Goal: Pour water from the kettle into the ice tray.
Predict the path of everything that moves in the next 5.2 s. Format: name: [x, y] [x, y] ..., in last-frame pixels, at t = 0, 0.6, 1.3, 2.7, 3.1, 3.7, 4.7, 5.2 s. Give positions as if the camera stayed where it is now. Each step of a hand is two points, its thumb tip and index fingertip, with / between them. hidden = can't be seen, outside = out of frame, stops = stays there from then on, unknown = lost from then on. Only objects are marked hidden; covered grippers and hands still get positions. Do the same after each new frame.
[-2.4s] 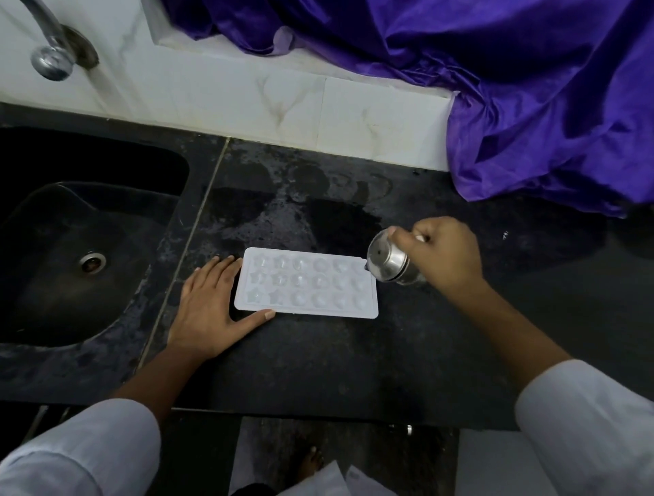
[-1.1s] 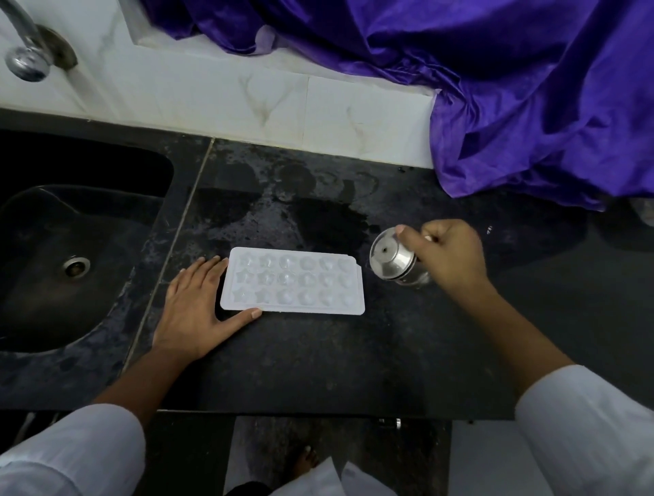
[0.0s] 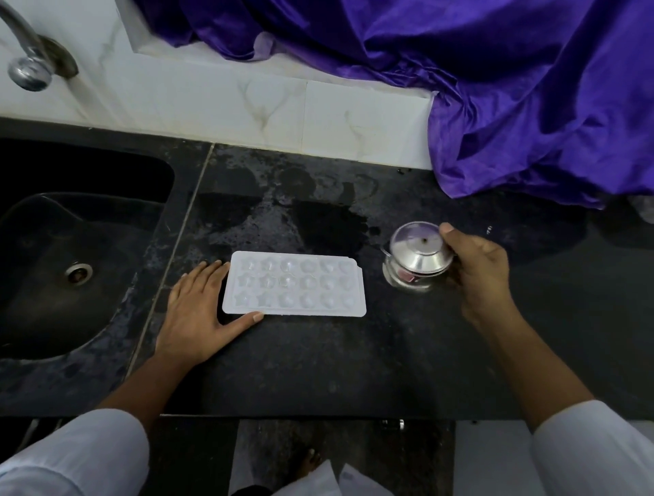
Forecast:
small steel kettle: [418, 256] [371, 282] [401, 265] [344, 268] [317, 279] [359, 253] [338, 270] [294, 264]
right hand: [442, 227]/[450, 257] [367, 256]/[395, 277] [418, 232]/[432, 265] [340, 239]/[379, 260] [306, 250]/[335, 269] [375, 220]/[387, 248] [338, 235]/[370, 261] [287, 236]/[329, 253]

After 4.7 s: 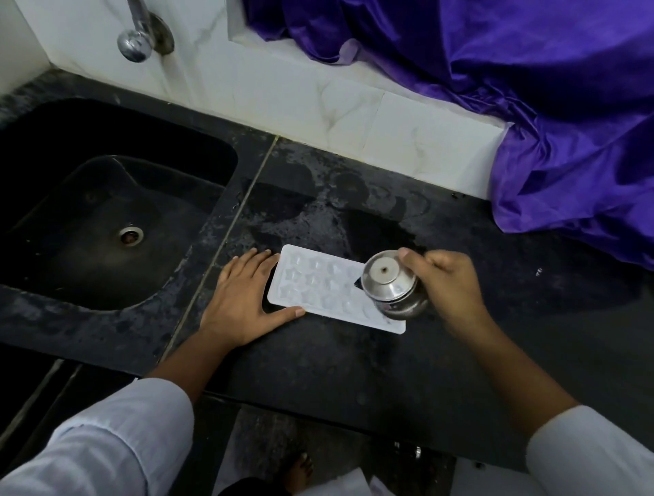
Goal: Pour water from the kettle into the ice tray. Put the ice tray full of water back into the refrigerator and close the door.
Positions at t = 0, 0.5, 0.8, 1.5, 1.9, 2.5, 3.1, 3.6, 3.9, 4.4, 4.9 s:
small steel kettle: [393, 283] [354, 269] [326, 281] [358, 243] [304, 272] [371, 233] [369, 195] [370, 186] stops
white plastic ice tray: [338, 289] [338, 289] [338, 289] [338, 289] [338, 289] [338, 289] [338, 289] [338, 289] [338, 289] [340, 285] [238, 242]
left hand: [303, 306]/[278, 251] [303, 306]/[277, 252] [303, 306]/[275, 252] [303, 305]/[276, 251] [303, 305]/[274, 252] [304, 304]/[276, 250] [302, 304]/[276, 252] [303, 304]/[276, 252] [303, 304]/[278, 257] [297, 292]/[279, 260] [102, 246]/[138, 245]
right hand: [400, 249]/[428, 282] [352, 240]/[391, 265] [317, 257]/[347, 280] [370, 208]/[392, 243] [294, 245]/[328, 265] [398, 200]/[402, 231] [371, 199]/[363, 211] [379, 189]/[381, 201] [424, 266]/[421, 264] [407, 305]/[399, 291] [331, 249]/[317, 237]

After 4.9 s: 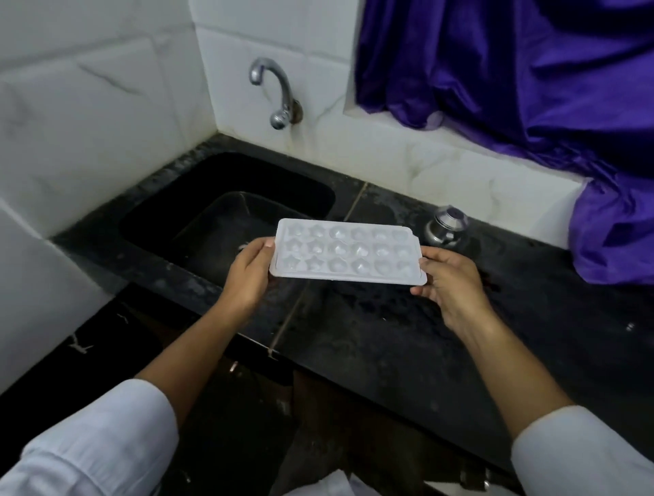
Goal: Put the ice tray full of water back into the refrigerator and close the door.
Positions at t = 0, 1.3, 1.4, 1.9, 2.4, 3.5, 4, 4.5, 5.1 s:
white plastic ice tray: [348, 252] outside outside hidden hidden hidden hidden hidden hidden
left hand: [270, 242]/[287, 245] outside outside unknown
right hand: [419, 264]/[409, 253] outside outside unknown

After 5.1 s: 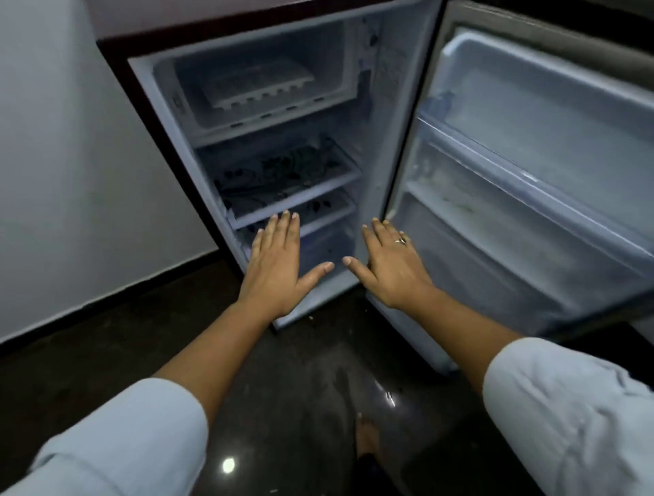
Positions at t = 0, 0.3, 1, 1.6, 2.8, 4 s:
maroon refrigerator door: [521, 194] [521, 194] [521, 194] [522, 269] [354, 186] [339, 192]
left hand: [331, 261]/[292, 213] [416, 352]/[378, 278] outside outside [164, 53]/[124, 20] [120, 2]/outside
right hand: [345, 255]/[367, 224] [465, 340]/[495, 314] outside outside [203, 186]/[244, 193] outside/[212, 15]

